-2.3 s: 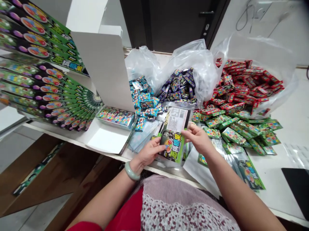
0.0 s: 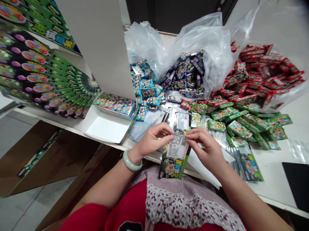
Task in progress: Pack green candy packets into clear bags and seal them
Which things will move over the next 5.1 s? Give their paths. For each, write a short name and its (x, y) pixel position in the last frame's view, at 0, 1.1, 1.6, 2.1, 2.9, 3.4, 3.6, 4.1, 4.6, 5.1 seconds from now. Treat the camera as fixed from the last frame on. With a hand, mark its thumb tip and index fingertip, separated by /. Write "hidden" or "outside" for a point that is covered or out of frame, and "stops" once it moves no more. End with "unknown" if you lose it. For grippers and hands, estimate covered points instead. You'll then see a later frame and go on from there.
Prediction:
clear sleeve with green and black print: (175, 156) (187, 152) (186, 153) (176, 152) (179, 153) (164, 122) (163, 122) (158, 124) (158, 124) (165, 130)
green candy packet: (198, 108) (198, 108) (198, 108) (198, 108) (198, 108) (199, 106) (195, 106) (185, 127) (181, 123) (195, 125)
left hand: (173, 138)/(174, 135) (175, 131)/(175, 131) (177, 133)/(176, 132) (175, 131)/(175, 134) (178, 135)/(176, 131) (145, 110)/(143, 107) (145, 115)/(141, 111) (171, 127)/(169, 118) (184, 123)/(182, 123) (159, 139)/(171, 120)
right hand: (189, 140)/(186, 140) (215, 138)/(214, 140) (219, 144)/(220, 148) (179, 129)/(184, 134) (177, 133)/(180, 133) (200, 107)/(199, 106) (197, 108)/(199, 106) (191, 119)/(186, 119) (180, 133)/(185, 111) (196, 134)/(198, 116)

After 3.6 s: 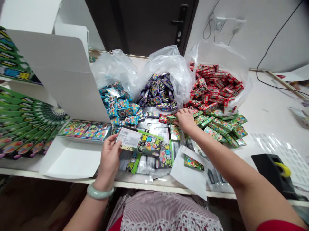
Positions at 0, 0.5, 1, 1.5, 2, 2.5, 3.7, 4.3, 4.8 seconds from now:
clear sleeve with green and black print: (140, 142) (131, 148) (131, 148) (144, 151) (144, 154) (148, 146) (135, 147) (129, 144) (129, 145)
green candy packet: (173, 119) (163, 143) (159, 139) (173, 139) (168, 154) hidden hidden hidden hidden
red candy packet: hidden hidden hidden hidden hidden hidden (165, 131) (154, 132) (167, 138)
left hand: (121, 138)/(118, 135) (147, 147)/(146, 138) (159, 141)/(160, 140) (141, 161)/(150, 138) (147, 166)/(148, 139) (148, 159)/(147, 134) (139, 160)/(134, 135) (135, 155)/(127, 133) (135, 156)/(128, 134)
right hand: (174, 121)/(175, 119) (165, 136)/(162, 136) (159, 151)/(159, 128) (174, 148)/(172, 131) (172, 160)/(161, 144) (170, 139)/(164, 130) (172, 136)/(170, 129) (154, 137)/(154, 128) (166, 136)/(166, 123)

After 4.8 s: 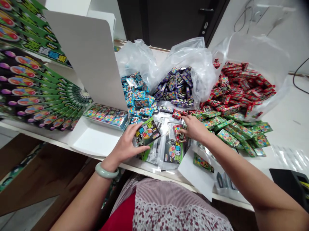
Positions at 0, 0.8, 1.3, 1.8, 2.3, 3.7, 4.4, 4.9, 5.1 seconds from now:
clear sleeve with green and black print: (145, 134) (156, 142) (158, 139) (150, 135) (154, 139) (148, 137) (156, 144) (146, 137) (142, 142)
red candy packet: (179, 133) (178, 142) (172, 133) hidden hidden hidden hidden hidden hidden
purple candy packet: hidden hidden hidden hidden hidden (170, 125) (175, 141) hidden hidden
left hand: (148, 145)/(144, 123) (157, 155)/(158, 129) (159, 154)/(157, 128) (152, 148)/(149, 124) (156, 153)/(154, 129) (149, 149)/(147, 126) (157, 158)/(157, 131) (152, 153)/(146, 127) (149, 155)/(142, 130)
right hand: (178, 132)/(179, 119) (178, 149)/(169, 131) (173, 145)/(171, 125) (166, 125)/(162, 119) (167, 128)/(167, 117) (172, 136)/(169, 116) (176, 151)/(167, 130) (165, 139)/(157, 126) (158, 132)/(154, 121)

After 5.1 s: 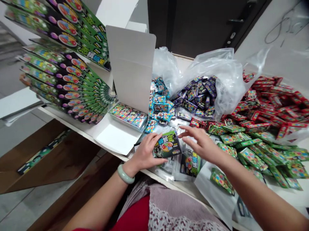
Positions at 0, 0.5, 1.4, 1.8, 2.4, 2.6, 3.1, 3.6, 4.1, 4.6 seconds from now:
clear sleeve with green and black print: (165, 146) (164, 144) (167, 145) (169, 145) (175, 149) (176, 151) (178, 150) (182, 147) (183, 173) (188, 178)
blue candy packet: hidden hidden (190, 135) (199, 130) (199, 147) (200, 152) (200, 151) hidden hidden hidden
left hand: (167, 160)/(164, 133) (167, 161)/(162, 134) (167, 158)/(165, 133) (171, 159)/(170, 133) (175, 165)/(176, 136) (175, 169)/(178, 139) (176, 168)/(180, 139) (183, 158)/(177, 137) (177, 164)/(174, 143) (182, 151)/(183, 146)
right hand: (182, 138)/(177, 127) (179, 122)/(176, 118) (190, 133)/(189, 124) (196, 141)/(196, 122) (201, 157)/(194, 137) (203, 164)/(192, 143) (202, 162)/(192, 142) (193, 152)/(191, 139) (196, 156)/(202, 149) (201, 155)/(201, 151)

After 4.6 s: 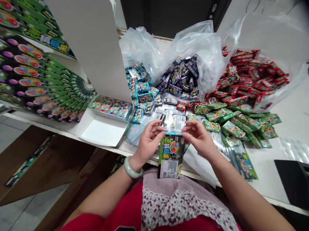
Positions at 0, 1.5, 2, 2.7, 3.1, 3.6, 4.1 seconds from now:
clear sleeve with green and black print: (171, 156) (173, 152) (173, 151) (175, 155) (170, 154) (170, 155) (107, 99)
left hand: (164, 132)/(165, 128) (166, 137)/(168, 136) (167, 132)/(167, 132) (172, 137)/(172, 137) (172, 138)/(170, 136) (172, 143)/(170, 136) (99, 107)/(99, 99)
right hand: (182, 134)/(183, 130) (182, 139)/(179, 137) (206, 135)/(206, 137) (183, 134)/(185, 137) (174, 133)/(179, 136) (171, 135)/(174, 135) (191, 158)/(188, 158)

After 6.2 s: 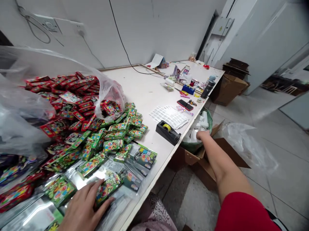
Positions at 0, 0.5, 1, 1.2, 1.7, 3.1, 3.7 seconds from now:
sheet of oval stickers: (168, 116) (164, 115) (114, 163) (51, 223) outside outside outside
left hand: (110, 196)/(104, 182) (91, 214)/(90, 198) (77, 181)/(89, 163) (33, 213)/(39, 197) outside outside outside

